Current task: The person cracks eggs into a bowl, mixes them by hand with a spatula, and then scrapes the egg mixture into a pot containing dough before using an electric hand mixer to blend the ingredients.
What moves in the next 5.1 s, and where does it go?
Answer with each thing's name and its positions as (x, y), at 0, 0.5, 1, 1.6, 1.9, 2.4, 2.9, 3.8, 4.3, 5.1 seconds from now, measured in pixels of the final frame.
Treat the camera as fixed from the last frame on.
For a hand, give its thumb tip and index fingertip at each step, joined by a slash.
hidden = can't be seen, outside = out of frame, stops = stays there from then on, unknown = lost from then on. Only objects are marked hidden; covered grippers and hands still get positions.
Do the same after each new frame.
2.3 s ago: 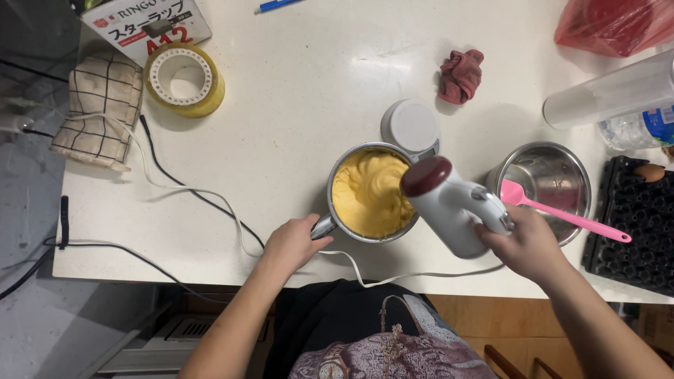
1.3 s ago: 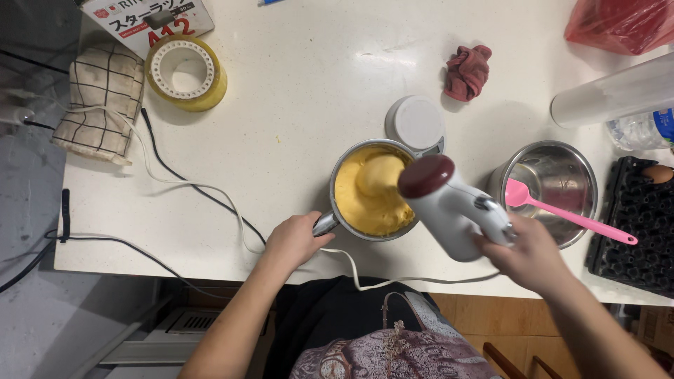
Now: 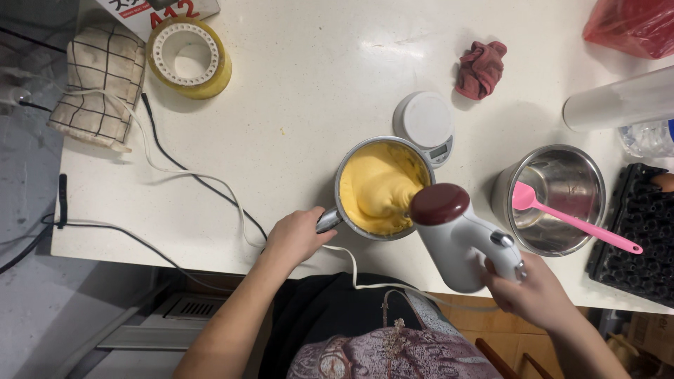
white and maroon electric hand mixer: (459, 236) (411, 227) (461, 246) (408, 243) (465, 242) (408, 217) (460, 243) (442, 243) (418, 194) (454, 218)
left hand: (333, 234)/(317, 227) (332, 238)/(318, 226) (330, 235)/(319, 206) (330, 239)/(322, 208) (339, 240)/(328, 209) (341, 241)/(332, 211) (344, 243)/(330, 212) (341, 240)/(327, 210) (340, 242)/(330, 207) (342, 242)/(334, 209)
right hand: (487, 278)/(491, 277) (436, 283)/(437, 277) (492, 291)/(486, 276) (441, 303)/(442, 293) (497, 281)/(495, 270) (439, 277)/(435, 265) (499, 284)/(485, 261) (485, 296)/(472, 281) (447, 243)/(443, 230) (488, 263)/(490, 255)

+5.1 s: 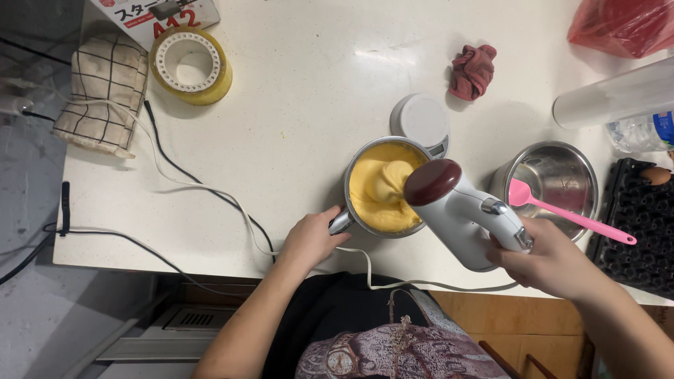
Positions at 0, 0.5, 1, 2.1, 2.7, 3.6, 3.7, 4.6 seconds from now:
white and maroon electric hand mixer: (458, 213) (476, 224) (404, 200) (425, 174) (466, 179) (476, 208) (486, 211) (438, 223)
right hand: (493, 256)/(494, 248) (512, 252)/(512, 245) (432, 252)/(434, 243) (461, 214)/(458, 194) (499, 203)/(497, 191) (513, 238)/(518, 226) (518, 237)/(524, 227) (472, 268)/(467, 254)

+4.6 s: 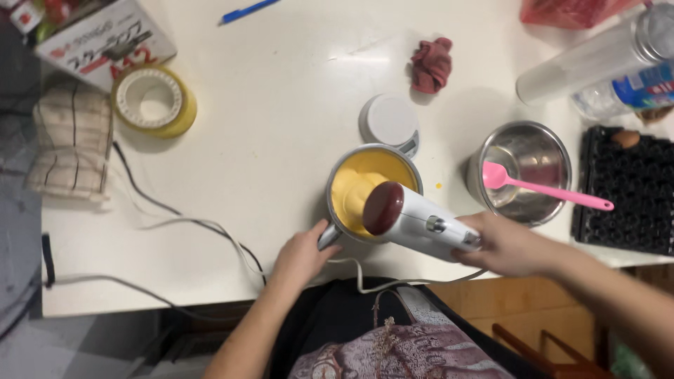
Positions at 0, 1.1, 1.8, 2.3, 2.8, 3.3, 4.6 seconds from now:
white and maroon electric hand mixer: (416, 221) (445, 220) (428, 215) (448, 250) (432, 242) (428, 232) (431, 218)
steel saucepan of yellow dough: (374, 194) (374, 191) (381, 199) (387, 211) stops
left hand: (339, 248)/(324, 220) (345, 248)/(324, 226) (345, 251)/(331, 226) (351, 263)/(334, 236) stops
right hand: (454, 260)/(449, 247) (487, 250)/(470, 236) (471, 215)/(457, 241) (495, 255)/(475, 280) (475, 251)/(456, 265) (471, 238)/(449, 253) (469, 229)/(464, 252)

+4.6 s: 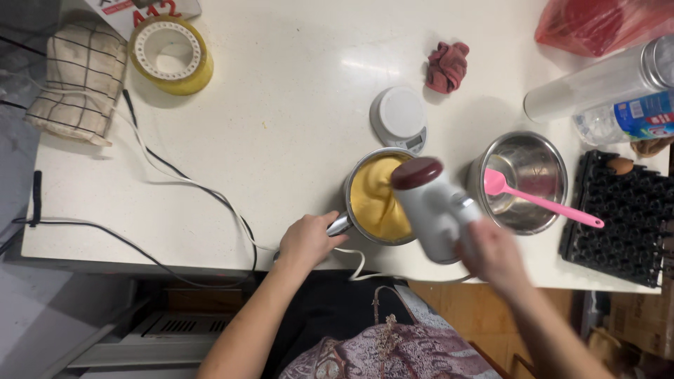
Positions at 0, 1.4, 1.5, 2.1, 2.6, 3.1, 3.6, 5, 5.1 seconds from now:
white and maroon electric hand mixer: (434, 208) (413, 197) (414, 209) (442, 211) (409, 205) (448, 206) (439, 203) (443, 213) (443, 213)
steel saucepan of yellow dough: (390, 197) (386, 186) stops
left hand: (346, 240)/(337, 214) (346, 234)/(332, 204) stops
right hand: (471, 222)/(462, 246) (451, 220)/(447, 227) (460, 232)/(451, 243) (497, 221)/(478, 233) (456, 220)/(442, 236) (501, 215)/(484, 230) (499, 225)/(471, 233) (517, 227)/(483, 220) (515, 228)/(482, 220)

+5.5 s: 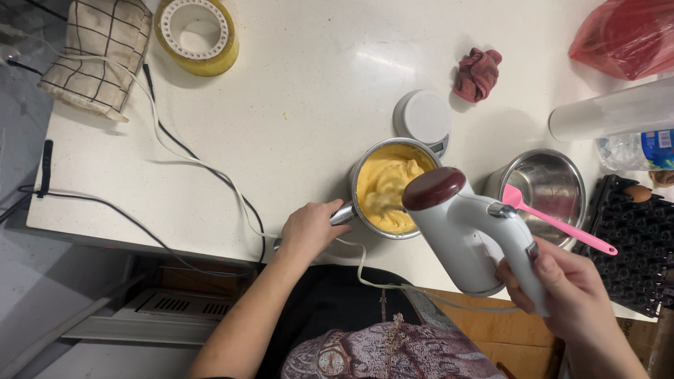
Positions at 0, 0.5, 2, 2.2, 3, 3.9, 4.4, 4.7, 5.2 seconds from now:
white and maroon electric hand mixer: (464, 231) (467, 216) (510, 258) (444, 260) (307, 242) (278, 155) (289, 153) stops
left hand: (351, 231)/(342, 202) (350, 231)/(342, 203) (362, 222)/(347, 201) (332, 228)/(372, 245) (226, 314)/(235, 294) (231, 178)/(247, 174) (194, 167)/(206, 149) (267, 162)/(269, 149) (282, 163)/(283, 147)
right hand: (546, 257)/(506, 237) (545, 233)/(507, 234) (619, 339)/(550, 299) (458, 355)/(456, 297) (362, 375)/(345, 329) (443, 288)/(438, 269) (430, 359)/(434, 353) (371, 295)/(385, 296) (313, 208)/(322, 207)

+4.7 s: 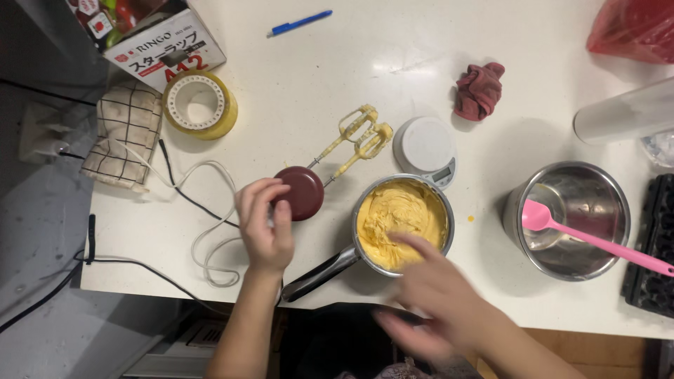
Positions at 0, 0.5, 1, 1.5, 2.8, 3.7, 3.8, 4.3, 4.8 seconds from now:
steel saucepan of yellow dough: (403, 226) (403, 226) (403, 226) (403, 226) (403, 226) (406, 217) (410, 218) (404, 212) (403, 212)
pink silicone spatula: (592, 239) (592, 239) (592, 239) (592, 239) (592, 239) (495, 230) (452, 217) (450, 243) (467, 219)
left hand: (283, 201)/(284, 189) (296, 200)/(296, 186) (292, 206)/(293, 193) (361, 259)/(358, 248) (377, 280)/(371, 258) (357, 273)/(343, 264) (361, 275)/(349, 266) stops
right hand: (384, 314)/(397, 315) (331, 235)/(340, 233) (369, 232)/(374, 236) (435, 276)/(427, 267) (563, 268)/(564, 266) (537, 266)/(515, 227) (502, 257)/(477, 220) (504, 266)/(465, 242) (537, 256)/(501, 218)

